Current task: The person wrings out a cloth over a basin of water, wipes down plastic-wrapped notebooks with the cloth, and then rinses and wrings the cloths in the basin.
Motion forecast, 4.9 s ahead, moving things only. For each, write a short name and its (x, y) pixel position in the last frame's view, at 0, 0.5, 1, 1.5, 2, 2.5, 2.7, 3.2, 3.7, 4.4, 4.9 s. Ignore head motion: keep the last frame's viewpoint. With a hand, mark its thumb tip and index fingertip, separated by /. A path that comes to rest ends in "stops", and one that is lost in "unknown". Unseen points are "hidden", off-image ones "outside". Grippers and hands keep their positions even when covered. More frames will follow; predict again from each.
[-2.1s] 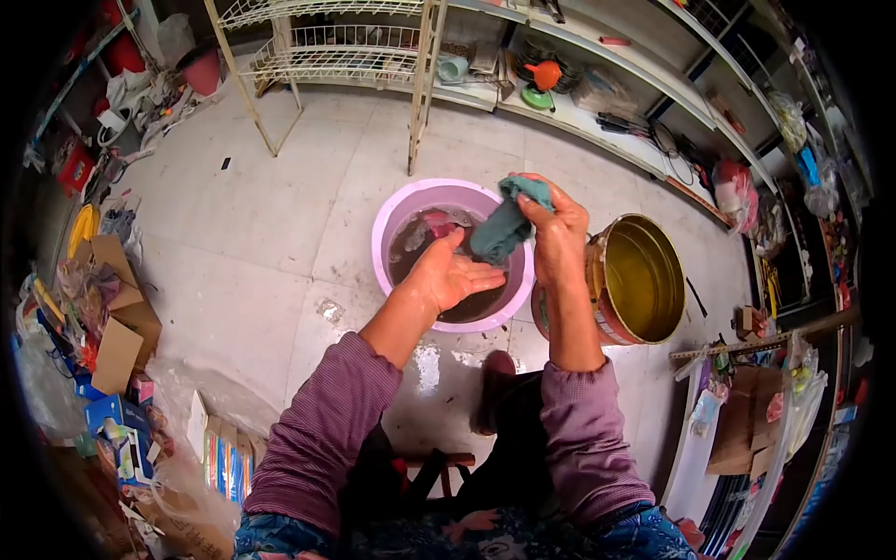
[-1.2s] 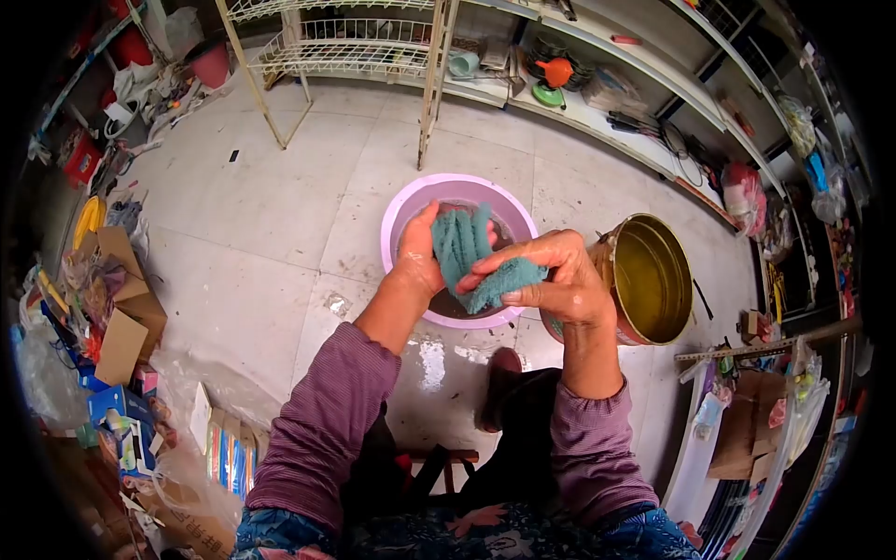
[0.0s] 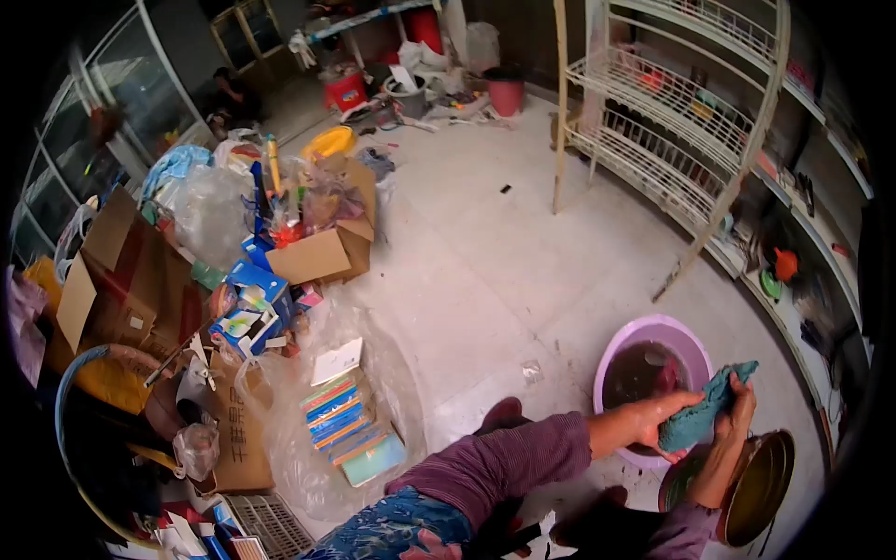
teal cloth: (704, 410) (682, 382) (704, 385) (692, 412) (717, 396) (739, 381) (736, 395) (719, 398) (724, 402) (731, 409) (719, 396)
left hand: (700, 395)/(697, 423) (682, 330)/(701, 355) (710, 384)/(717, 380) (702, 422)/(706, 417) (697, 418)/(704, 389) (735, 374)/(747, 372) (734, 386)/(753, 387) (726, 414)/(726, 396) (696, 407)/(686, 397) (736, 408)/(732, 420) (713, 422)/(713, 410)
right hand: (732, 376)/(734, 368) (687, 403)/(686, 370) (762, 375)/(755, 353) (702, 378)/(705, 382) (714, 363)/(710, 375) (770, 356)/(736, 336) (773, 382)/(747, 322) (729, 360)/(728, 349) (715, 362)/(710, 373) (759, 374)/(750, 343) (735, 352)/(731, 357)

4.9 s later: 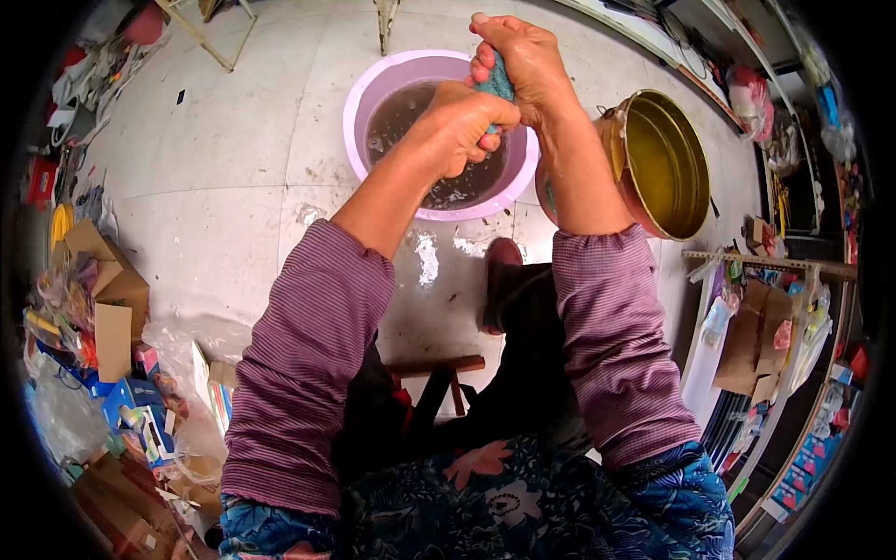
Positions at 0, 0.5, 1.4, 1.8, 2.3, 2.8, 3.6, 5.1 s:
teal cloth: (496, 87) (475, 104) (474, 93) (431, 82) (320, 96) (260, 115) (221, 174) (186, 418)
left hand: (516, 124)/(504, 109) (489, 118)/(468, 119) (494, 131)/(464, 119) (443, 85)/(430, 97) (333, 129)/(314, 98) (269, 114)/(273, 116) (157, 262)/(164, 246) (197, 439)/(201, 412)
right hand: (473, 22)/(474, 31) (475, 53)/(472, 62) (483, 41)/(468, 58) (437, 60)/(438, 63) (307, 68)/(347, 69) (249, 86)/(272, 73) (193, 157)/(200, 152) (174, 427)/(168, 400)

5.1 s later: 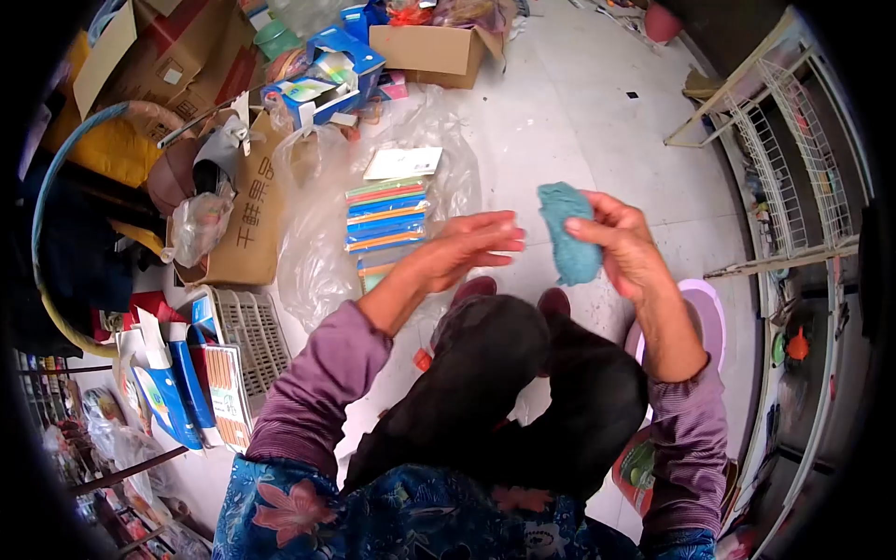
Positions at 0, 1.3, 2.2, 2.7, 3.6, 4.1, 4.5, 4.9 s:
teal cloth: (568, 231) (543, 217) (540, 215) (531, 215) (528, 214) (539, 200) (569, 120) (533, 73)
plastic-wrapped pack of white and green notebooks: (386, 190) (386, 190) (398, 180) (404, 185) (402, 183) (390, 163) (377, 109) (518, 101)
left hand: (508, 224)/(513, 219) (446, 207)/(449, 203) (388, 177)/(388, 174) (392, 180)/(397, 166) (386, 193)/(389, 167) (373, 170)/(364, 161) (349, 104)/(363, 113) (475, 93)/(491, 95)
right hand: (572, 221)/(566, 200) (538, 224)/(540, 204) (534, 222)/(536, 204) (524, 220)/(528, 203) (521, 221)/(526, 203) (536, 205)/(537, 187) (576, 119)/(570, 95) (561, 121)/(550, 51)

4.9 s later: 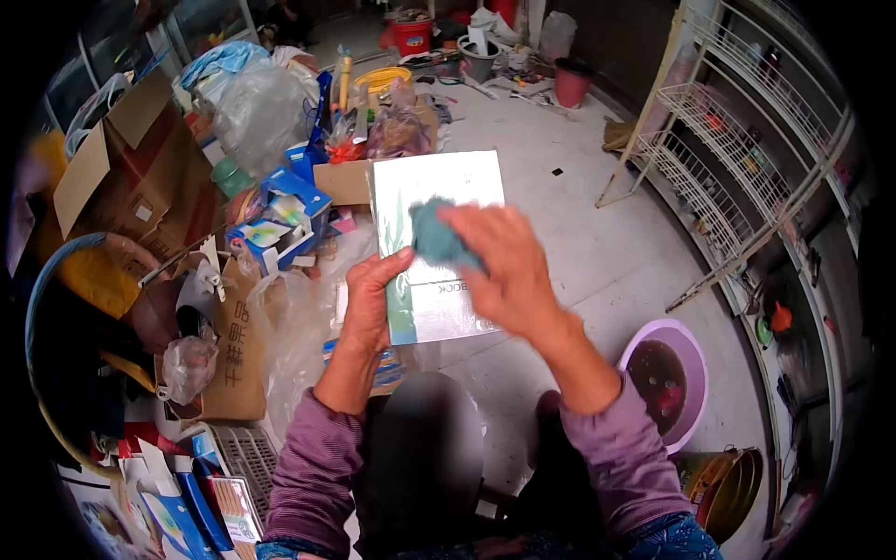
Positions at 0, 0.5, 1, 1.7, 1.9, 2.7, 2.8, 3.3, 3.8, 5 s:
teal cloth: (442, 235) (550, 212) (610, 234) (595, 257) (599, 262) (445, 310) (524, 224) (530, 233) (468, 383) (514, 316)
plastic-wrapped pack of white and green notebooks: (441, 248) (537, 294) (540, 298) (530, 271) (543, 269) (478, 330) (484, 341) (481, 335) (490, 302) (423, 299)
left hand: (405, 254)/(419, 247) (511, 309)/(504, 296) (506, 309)/(502, 301) (481, 284)/(489, 275) (493, 281)/(496, 276) (489, 281)/(520, 303) (489, 287)/(520, 308) (488, 301)/(517, 320) (483, 292)/(513, 306) (425, 261)/(462, 252)
right hand: (471, 265)/(450, 215) (558, 250)/(552, 209) (614, 236)/(620, 214) (601, 251)/(578, 236) (579, 276)/(568, 244) (480, 327)/(482, 286) (532, 250)/(547, 215) (529, 259)/(539, 226) (507, 391)/(477, 378) (527, 306)/(491, 290)

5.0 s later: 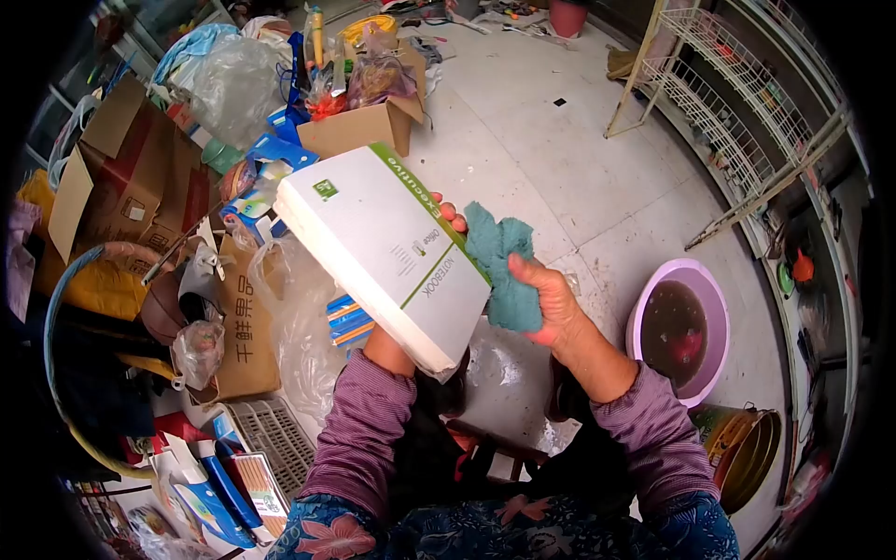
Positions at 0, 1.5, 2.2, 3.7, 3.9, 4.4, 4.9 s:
teal cloth: (501, 266) (448, 275) (559, 204) (600, 226) (628, 143) (550, 190) (554, 183)
plastic-wrapped pack of white and green notebooks: (385, 258) (472, 192) (436, 205) (512, 225) (521, 231) (519, 240) (522, 249)
left hand: (393, 213)/(434, 197) (421, 214)/(455, 207) (434, 221)/(432, 202) (519, 287)/(500, 252) (506, 293)/(493, 269) (511, 295)/(493, 267) (513, 295)/(495, 264)
right hand: (514, 255)/(475, 238) (463, 298)/(466, 253) (556, 226)/(581, 178) (600, 195)/(587, 191) (640, 170)/(639, 147) (563, 224)/(557, 194) (578, 208)/(565, 183)

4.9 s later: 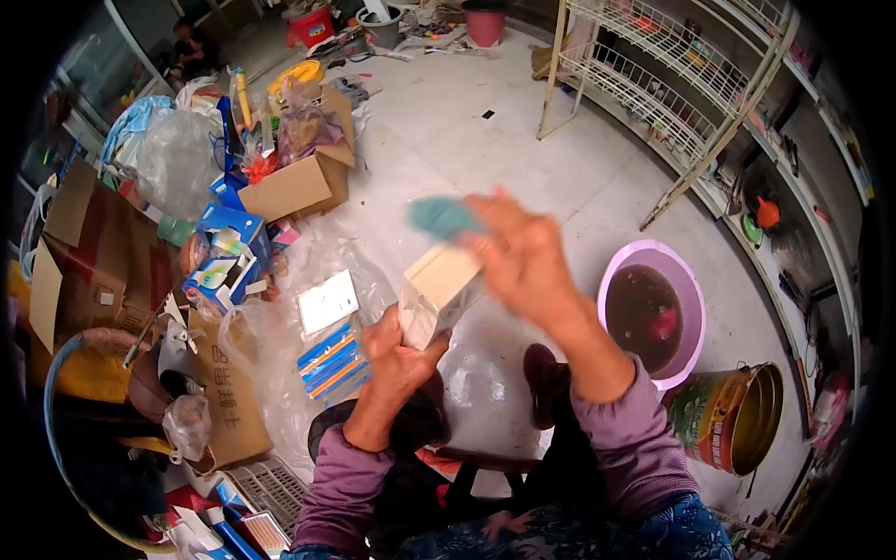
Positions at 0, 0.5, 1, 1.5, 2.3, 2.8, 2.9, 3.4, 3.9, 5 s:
teal cloth: (445, 218) (389, 280) (422, 282) (394, 243) (445, 169) (384, 349) (379, 340) (387, 302) (476, 248) (496, 297)
plastic-wrapped pack of white and green notebooks: (444, 283) (464, 253) (414, 287) (411, 300) (413, 293) (366, 270) (388, 268) (370, 263) (340, 260) (448, 338)
left hand: (445, 329)/(420, 303) (445, 328)/(422, 302) (403, 312)/(407, 282) (412, 316)/(405, 285) (389, 326)/(389, 280) (335, 307)/(372, 285) (337, 310)/(379, 280) (318, 304)/(354, 273) (305, 285)/(315, 249) (442, 377)/(437, 309)
right hand: (475, 237)/(458, 216) (425, 305)/(404, 266) (453, 248)/(446, 217) (408, 289)/(396, 247) (474, 211)/(461, 172) (442, 380)/(415, 380) (440, 348)/(411, 350) (448, 322)/(437, 313) (493, 208)/(475, 211) (488, 341)/(482, 317)

